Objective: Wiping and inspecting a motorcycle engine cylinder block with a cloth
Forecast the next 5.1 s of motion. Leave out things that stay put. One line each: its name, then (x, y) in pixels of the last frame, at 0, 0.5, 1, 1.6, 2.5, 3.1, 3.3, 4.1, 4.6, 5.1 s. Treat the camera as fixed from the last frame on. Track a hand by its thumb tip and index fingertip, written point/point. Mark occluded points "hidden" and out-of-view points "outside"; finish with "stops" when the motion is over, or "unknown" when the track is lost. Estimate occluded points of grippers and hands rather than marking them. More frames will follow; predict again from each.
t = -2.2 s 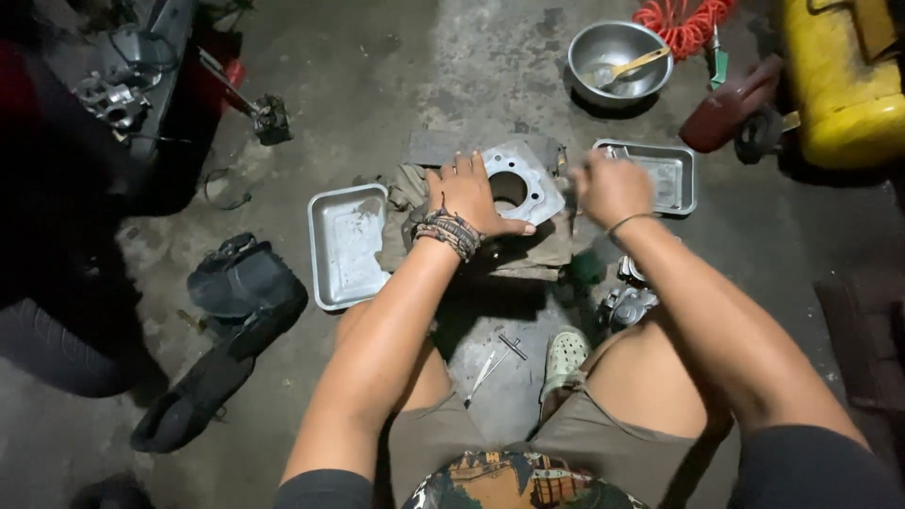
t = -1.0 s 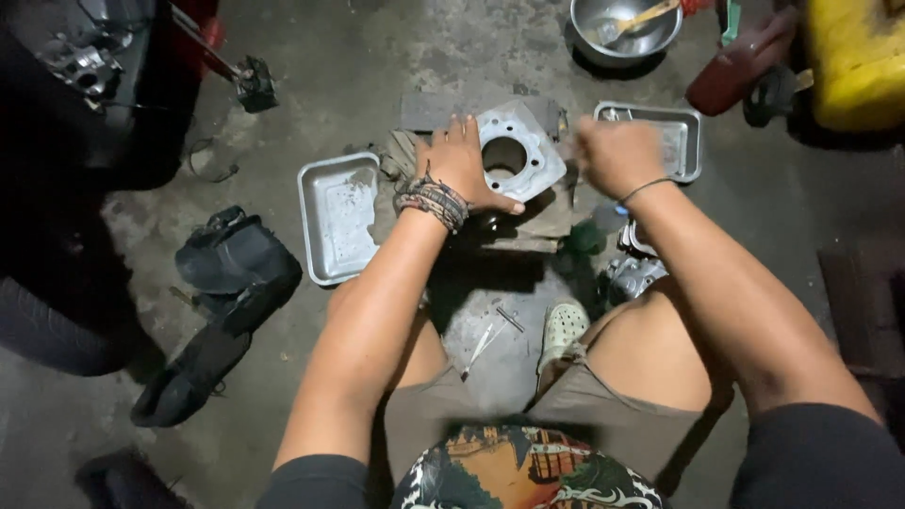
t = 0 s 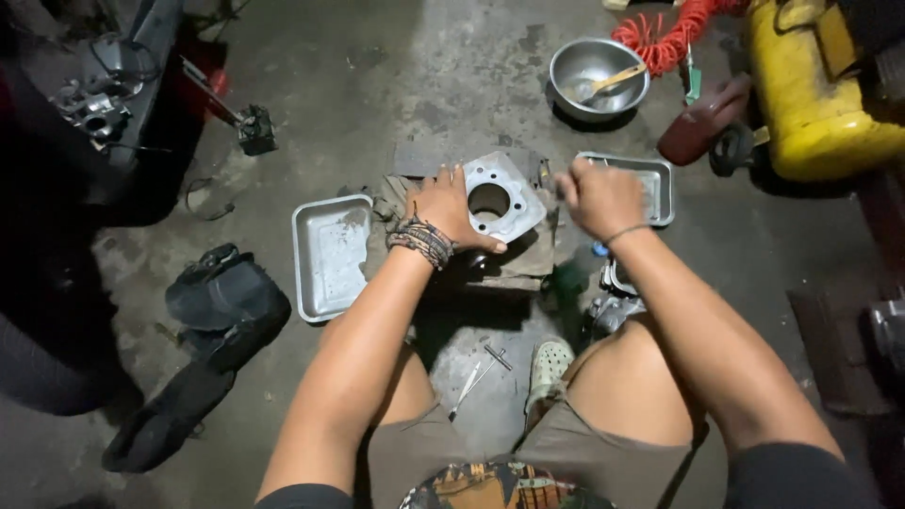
small gray piece of abrasive cloth: (562, 202) (546, 208) (530, 215) (552, 174) (551, 178) (527, 197) (551, 173) hidden hidden hidden
right hand: (565, 181)/(582, 186) (566, 165)/(582, 177) (527, 182)/(549, 197) (564, 160)/(576, 175) (560, 161)/(576, 176) (528, 187)/(542, 193) (555, 159)/(570, 167) (514, 183)/(530, 186) (537, 141)/(552, 150) (496, 149)/(512, 150)

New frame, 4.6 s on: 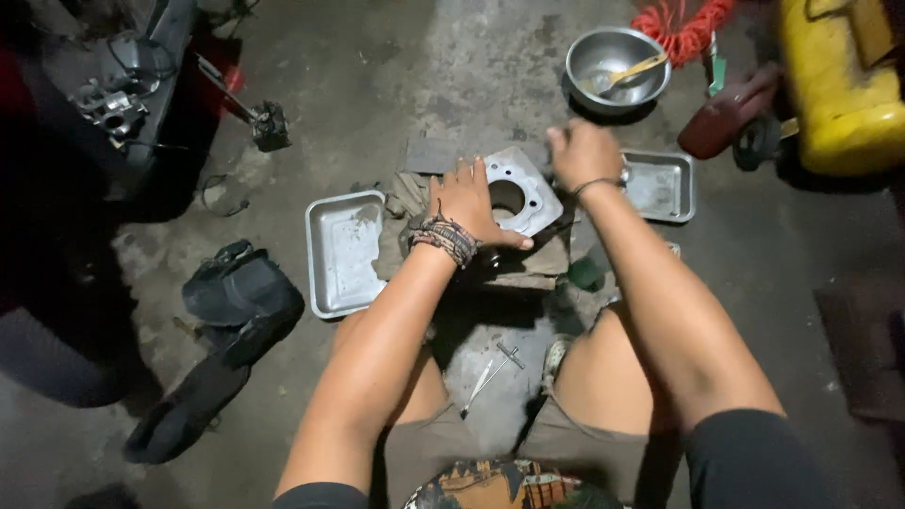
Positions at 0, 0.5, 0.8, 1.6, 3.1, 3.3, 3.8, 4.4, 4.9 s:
silver engine cylinder block: (508, 201) (507, 205) (506, 206) (512, 203) (528, 215) stops
small gray piece of abrasive cloth: hidden hidden (542, 125) hidden (564, 158) (561, 161) (534, 166) (528, 157) (531, 164)
left hand: (527, 243)/(474, 158) (518, 244)/(462, 156) (519, 249)/(463, 158) (519, 247)/(465, 156) (547, 207)/(542, 151) (559, 197)/(554, 166) (561, 187)/(530, 155) (521, 152)/(503, 162) (515, 165)/(509, 165)
right hand: (554, 136)/(569, 145) (511, 145)/(528, 146) (544, 105)/(560, 113) (540, 137)/(561, 147) (572, 138)/(572, 142) (557, 139)/(561, 151) (538, 166)/(518, 170) (546, 148)/(545, 153) (549, 156)/(550, 154)

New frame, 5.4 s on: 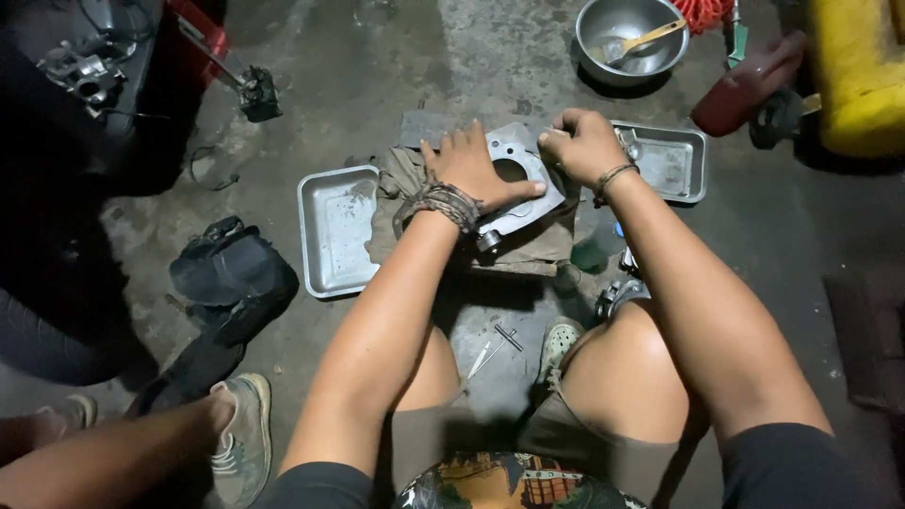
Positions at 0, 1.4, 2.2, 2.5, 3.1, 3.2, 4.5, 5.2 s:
silver engine cylinder block: (512, 184) (493, 188) (503, 184) (506, 190) (520, 184) (522, 180) (510, 175) (516, 187)
small gray piece of abrasive cloth: (549, 146) (578, 121) hidden hidden hidden hidden (555, 153) hidden
left hand: (544, 185)/(473, 125) (535, 203)/(484, 133) (531, 226)/(478, 148) (529, 231)/(475, 149) (535, 231)/(483, 152) (536, 232)/(484, 154) (530, 228)/(483, 154) (523, 224)/(480, 155)
right hand: (544, 142)/(553, 141) (581, 118)/(591, 124) (537, 153)/(549, 152) (531, 154)/(546, 136) (526, 134)/(537, 133) (536, 138)/(547, 142) (545, 165)/(573, 176) (534, 134)/(553, 143)

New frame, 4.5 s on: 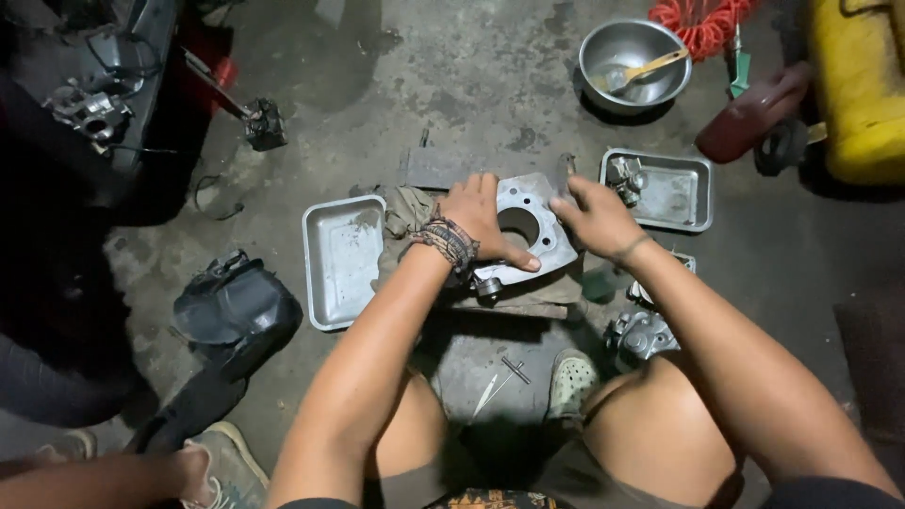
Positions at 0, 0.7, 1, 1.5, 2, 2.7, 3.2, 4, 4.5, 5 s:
right hand: (551, 203)/(578, 213) (538, 172)/(557, 180) (534, 187)/(548, 187) (521, 172)/(535, 168) (530, 187)/(542, 181) (535, 182)/(545, 179) (537, 180)/(547, 176) (519, 176)/(532, 175) (574, 148)/(582, 150) (605, 164)/(619, 168)

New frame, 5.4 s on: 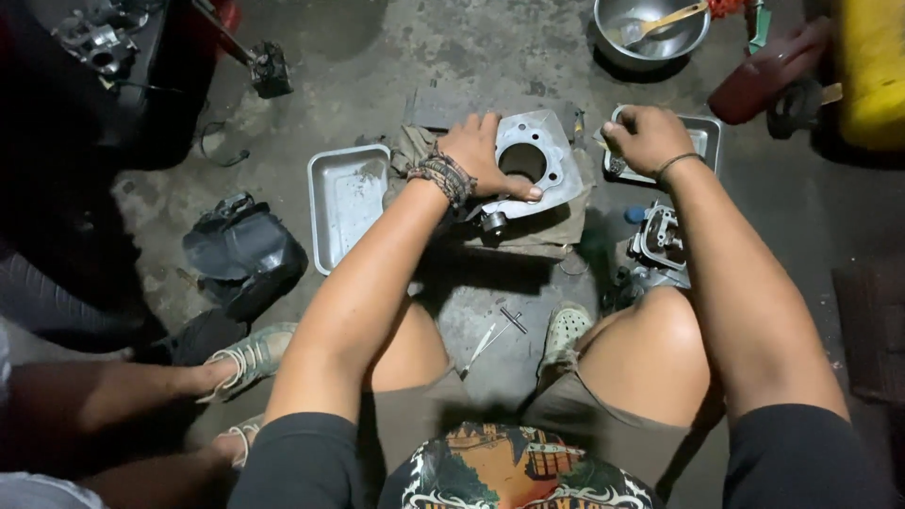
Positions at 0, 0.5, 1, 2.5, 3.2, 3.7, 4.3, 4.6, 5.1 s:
silver engine cylinder block: (522, 168) (520, 170) (522, 172) (548, 137) (524, 166) (520, 171) (514, 166) stops
small gray piece of abrasive cloth: (602, 139) (600, 138) (587, 140) (641, 113) hidden hidden (572, 157) hidden hidden
left hand: (537, 195)/(491, 121) (533, 196)/(489, 125) (538, 195)/(493, 122) (527, 150)/(487, 67) (539, 187)/(487, 111) (536, 200)/(488, 114) stops
right hand: (609, 127)/(620, 142) (602, 132)/(613, 148) (595, 132)/(608, 145) (656, 104)/(661, 114) (553, 128)/(561, 129) (532, 116)/(546, 122) (576, 165)/(586, 173) (545, 118)/(565, 130) (545, 102)/(558, 107)

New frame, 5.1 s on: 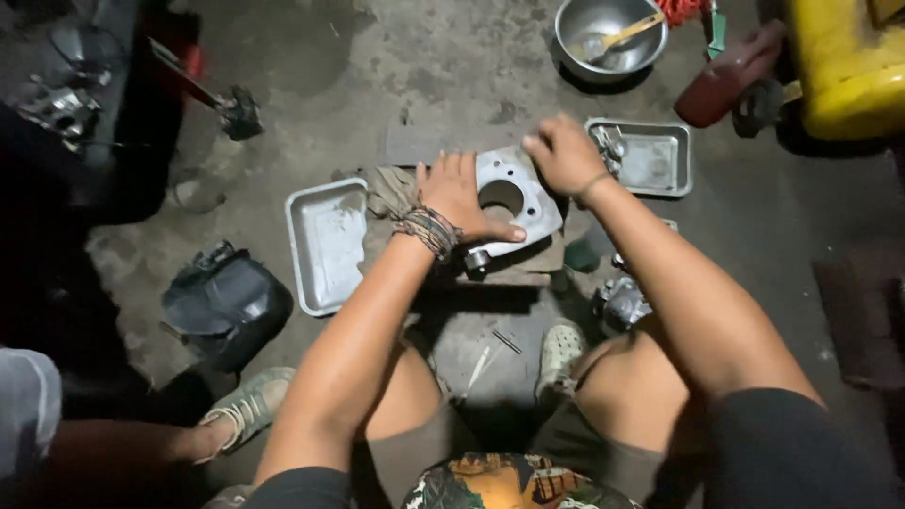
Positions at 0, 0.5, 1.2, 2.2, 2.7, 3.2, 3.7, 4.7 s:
small gray piece of abrasive cloth: hidden hidden hidden hidden (588, 171) (516, 160) (605, 156) (558, 145)
left hand: (524, 237)/(469, 155) (514, 250)/(469, 145) (527, 236)/(461, 149) (526, 232)/(458, 140) (429, 139)/(388, 102) (426, 162)/(408, 144) (413, 162)/(396, 145) (406, 173)/(396, 167)
right hand: (523, 143)/(536, 144) (535, 178)/(554, 196) (542, 189)/(556, 192) (544, 191)/(557, 194) (583, 159)/(594, 181) (513, 141)/(542, 155) (601, 155)/(622, 175) (558, 132)/(577, 150)

